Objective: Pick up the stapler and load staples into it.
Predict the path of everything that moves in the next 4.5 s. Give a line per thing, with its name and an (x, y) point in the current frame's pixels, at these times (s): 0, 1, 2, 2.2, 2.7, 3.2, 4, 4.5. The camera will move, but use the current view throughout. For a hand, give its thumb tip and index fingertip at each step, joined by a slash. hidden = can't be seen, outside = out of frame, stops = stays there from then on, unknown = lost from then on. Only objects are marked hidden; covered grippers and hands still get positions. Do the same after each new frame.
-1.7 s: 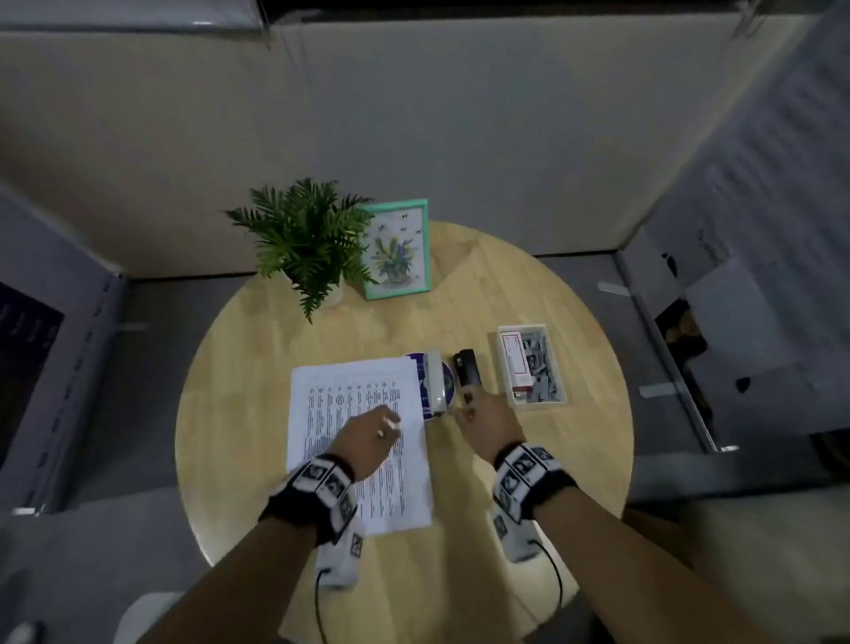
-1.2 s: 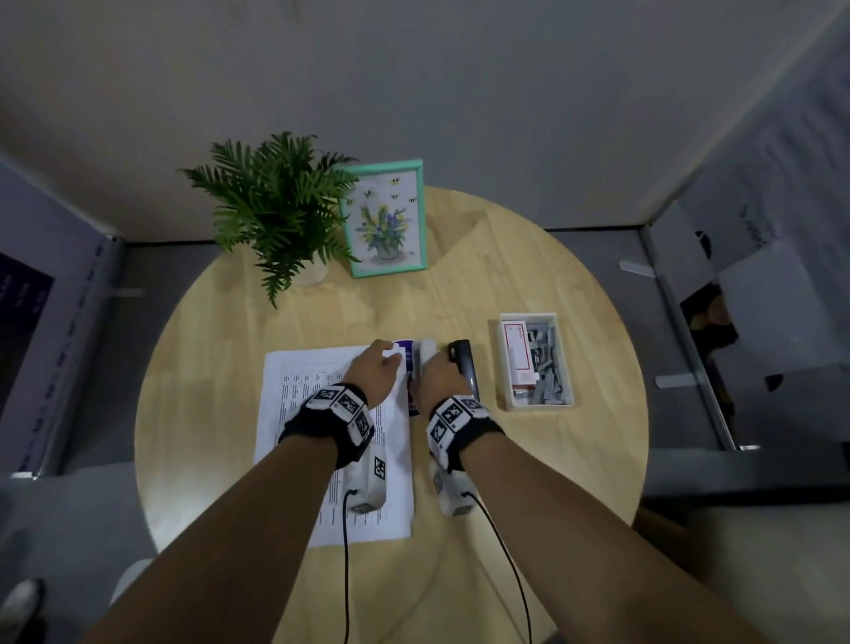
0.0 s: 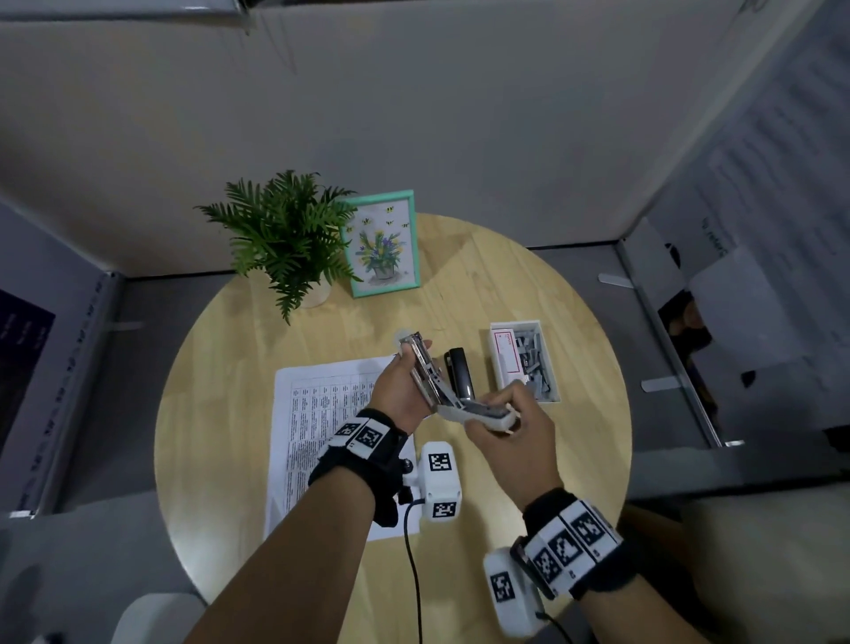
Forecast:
light gray stapler: (449, 396) (454, 401) (463, 418) (465, 424) (464, 435) (471, 440) (441, 397) (448, 395)
strip of staples: hidden hidden (544, 340) (489, 342) (452, 377) (455, 373) hidden hidden
left hand: (405, 343)/(433, 348) (439, 352)/(451, 319) (450, 370)/(456, 333) (448, 363)/(457, 334) (443, 371)/(455, 340) (454, 377)/(461, 344) (394, 337)/(395, 320) (419, 369)/(413, 354)
right hand: (470, 427)/(489, 419) (550, 383)/(543, 382) (546, 339)/(550, 344) (496, 348)/(498, 347) (462, 392)/(459, 389) (462, 377)/(457, 372) (465, 463)/(463, 425) (473, 380)/(479, 378)

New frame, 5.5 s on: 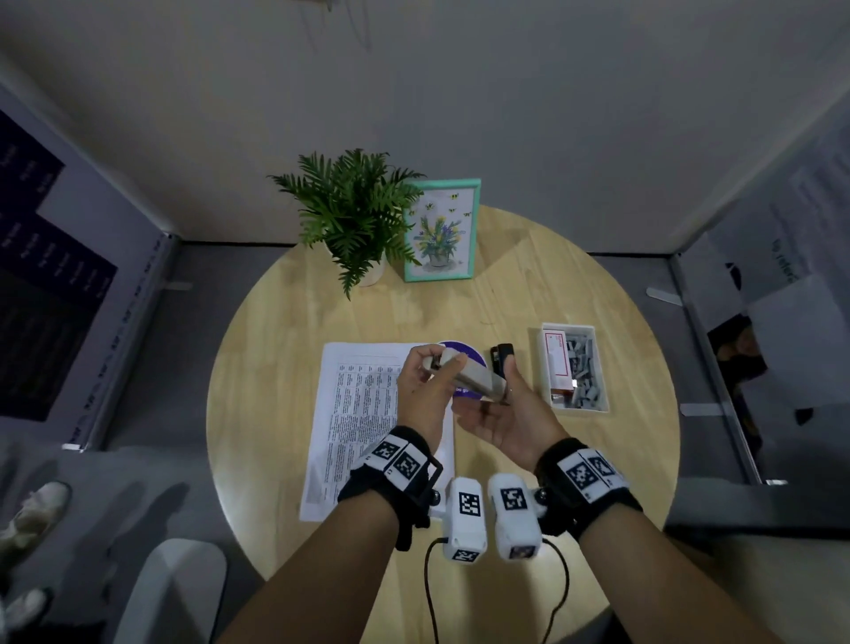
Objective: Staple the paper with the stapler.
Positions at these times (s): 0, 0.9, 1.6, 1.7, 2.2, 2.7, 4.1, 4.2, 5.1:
light gray stapler: (473, 376) (468, 357) (472, 313) (466, 298) (444, 279) (453, 277) (455, 321) (448, 325) (453, 330)
paper sheets with printed table: (377, 429) (393, 435) (387, 425) (389, 421) (417, 400) (434, 385) (389, 333) (392, 319) (406, 350)
left hand: (469, 359)/(451, 358) (347, 361)/(317, 355) (368, 358)/(359, 351) (379, 357)/(375, 353) (416, 343)/(397, 331) (434, 342)/(409, 329) (345, 313)/(360, 309) (352, 314)/(365, 314) (377, 333)/(379, 322)
right hand: (503, 356)/(466, 382) (454, 346)/(462, 354) (467, 280)/(469, 295) (466, 261)/(462, 277) (446, 226)/(438, 250) (454, 220)/(447, 253) (418, 283)/(438, 284) (411, 288)/(427, 289) (401, 325)/(443, 311)

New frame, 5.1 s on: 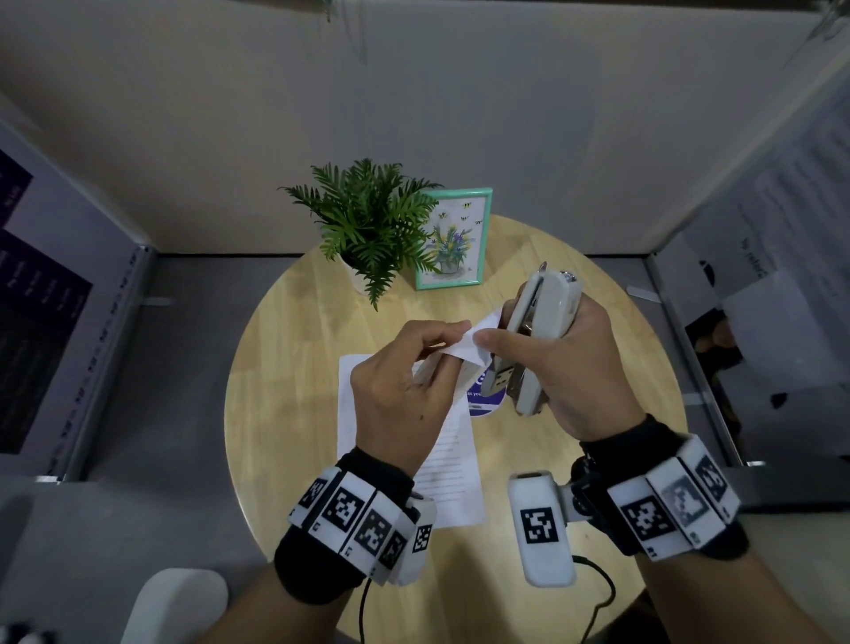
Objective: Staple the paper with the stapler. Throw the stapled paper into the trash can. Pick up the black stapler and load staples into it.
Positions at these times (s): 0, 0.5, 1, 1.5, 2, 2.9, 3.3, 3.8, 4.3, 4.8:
light gray stapler: (534, 339) (528, 340) (522, 356) hidden hidden (495, 396) stops
paper sheets with printed table: (462, 359) (463, 360) (437, 394) (413, 392) (392, 388) (69, 505) (196, 509) (254, 463) (251, 458) hidden
left hand: (443, 344)/(449, 333) (450, 346)/(451, 326) (392, 323)/(393, 318) (363, 329)/(360, 326) (328, 320)/(321, 315) (12, 549)/(26, 523) (155, 496)/(165, 490) (244, 442)/(240, 437) (186, 439)/(189, 431) (163, 432)/(181, 427)
right hand: (478, 335)/(506, 320) (482, 320)/(505, 319) (508, 330)/(527, 327) (482, 373)/(485, 368) (468, 402)/(444, 384) (136, 555)/(127, 510) (219, 543)/(217, 534) unknown

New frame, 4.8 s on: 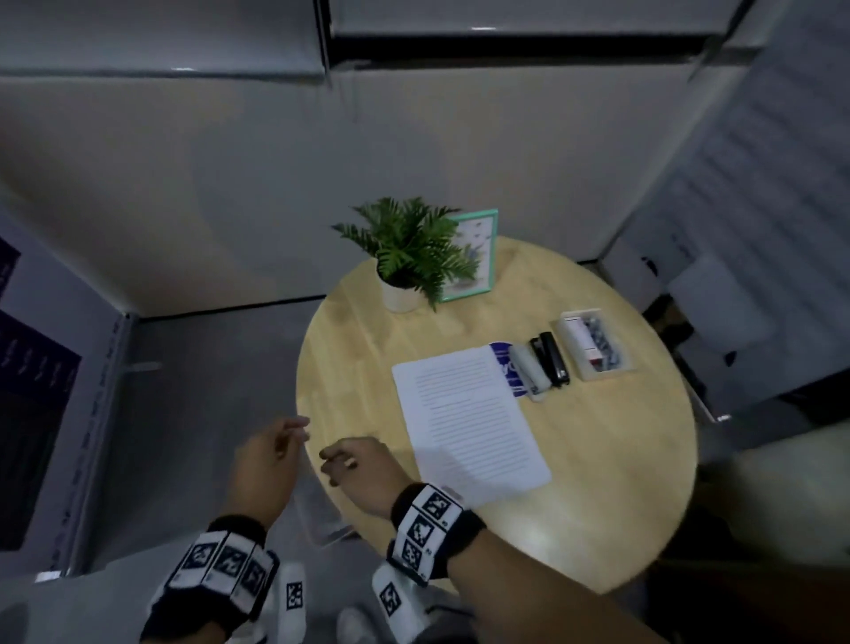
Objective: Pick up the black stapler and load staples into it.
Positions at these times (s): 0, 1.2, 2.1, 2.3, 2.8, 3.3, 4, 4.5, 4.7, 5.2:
black stapler: (551, 360) (552, 348) (585, 333) (583, 336) (571, 349) (583, 366) (578, 369) (584, 368) (592, 369) (597, 377)
left hand: (300, 431)/(311, 426) (532, 351)/(532, 346) (545, 299)/(542, 297) (528, 303)/(531, 296) (507, 311)/(525, 316) (551, 315)/(564, 318) (544, 321)/(557, 322) (548, 319)/(566, 320) (558, 320)/(576, 320) (563, 327)/(582, 322)
right hand: (330, 465)/(323, 474) (554, 351)/(559, 348) (595, 329)/(602, 319) (600, 340)/(611, 334) (598, 380)/(615, 370) (607, 380)/(618, 379) (620, 343)/(603, 336) (619, 336)/(613, 334) (617, 338)/(615, 332) (620, 337)/(622, 334)

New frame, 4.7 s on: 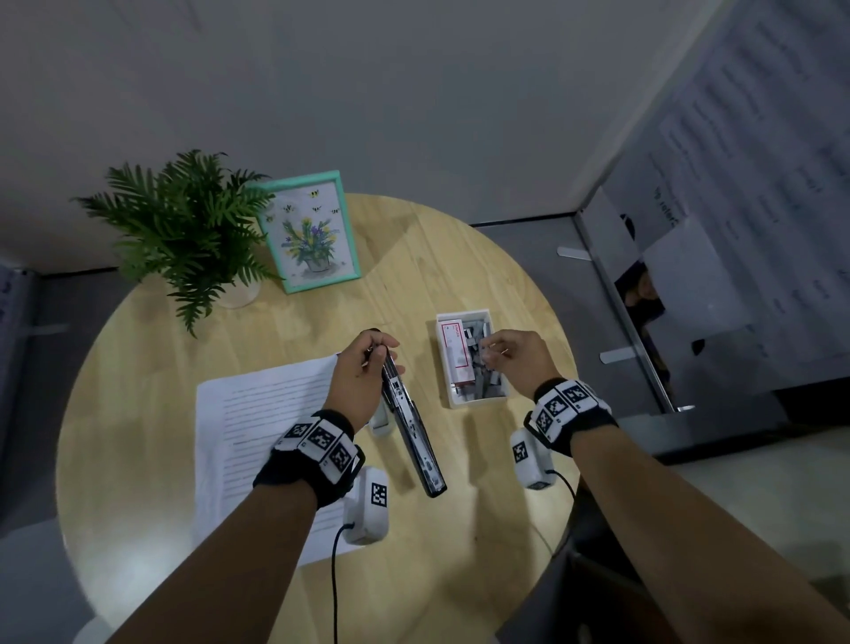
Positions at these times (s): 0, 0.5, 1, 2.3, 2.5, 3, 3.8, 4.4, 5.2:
black stapler: (410, 420) (408, 435) (409, 432) (412, 429) (406, 437) (386, 454) (381, 458) (385, 461) (388, 437)
strip of staples: hidden hidden hidden (390, 346) (378, 357) (351, 369) (341, 371) (346, 372) hidden
left hand: (379, 346)/(396, 351) (380, 359)/(400, 356) (384, 357)/(403, 356) (381, 363)/(385, 341) (373, 371)/(375, 344) (352, 384)/(362, 347) (343, 386)/(355, 349) (358, 387)/(360, 351) (346, 375)/(353, 351)
right hand: (485, 359)/(480, 353) (489, 358)/(488, 358) (494, 376)/(495, 370) (401, 360)/(405, 356) (394, 376)/(396, 372) (368, 387)/(373, 384) (358, 380)/(360, 383) (363, 388)/(356, 391) (356, 386)/(376, 364)

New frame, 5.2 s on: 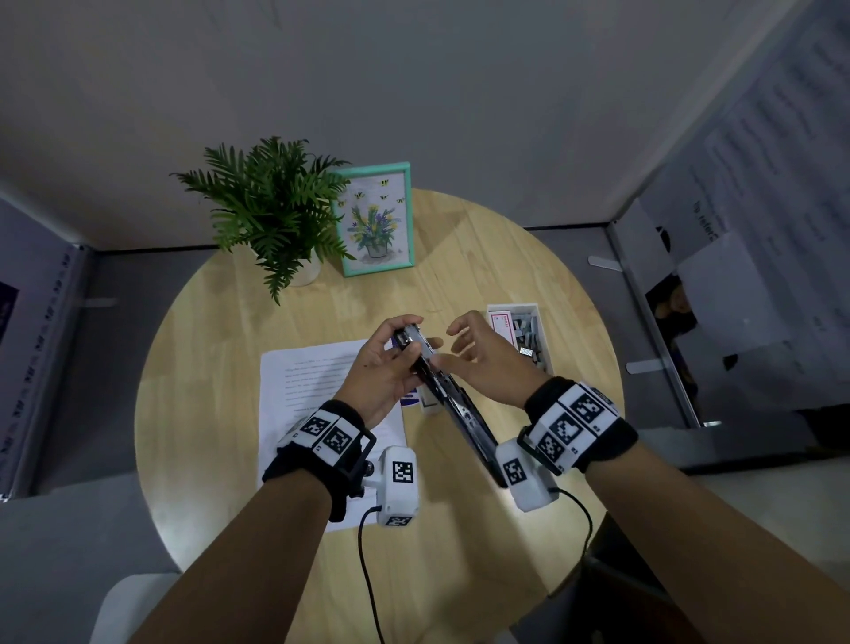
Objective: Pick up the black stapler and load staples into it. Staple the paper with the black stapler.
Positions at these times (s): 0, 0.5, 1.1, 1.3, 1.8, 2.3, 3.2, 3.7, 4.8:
black stapler: (456, 406) (425, 360) (436, 357) (443, 357) (434, 345) (398, 349) (398, 347) (341, 263) (342, 266)
paper sheets with lines of text: (325, 432) (325, 432) (325, 432) (325, 432) (325, 432) (325, 432) (337, 429) (332, 421) (380, 419)
left hand: (420, 346)/(426, 325) (373, 340)/(368, 325) (413, 351)/(410, 341) (426, 348)/(425, 340) (402, 324)/(412, 336) (371, 342)/(368, 353) (282, 369)/(276, 369) (306, 355)/(316, 345) (349, 350)/(356, 333)
right hand: (431, 356)/(446, 338) (484, 390)/(487, 370) (445, 346)/(454, 332) (426, 349)/(438, 334) (451, 322)/(445, 329) (415, 328)/(415, 336) (392, 318)/(399, 318) (336, 211)/(339, 226) (321, 210)/(334, 250)

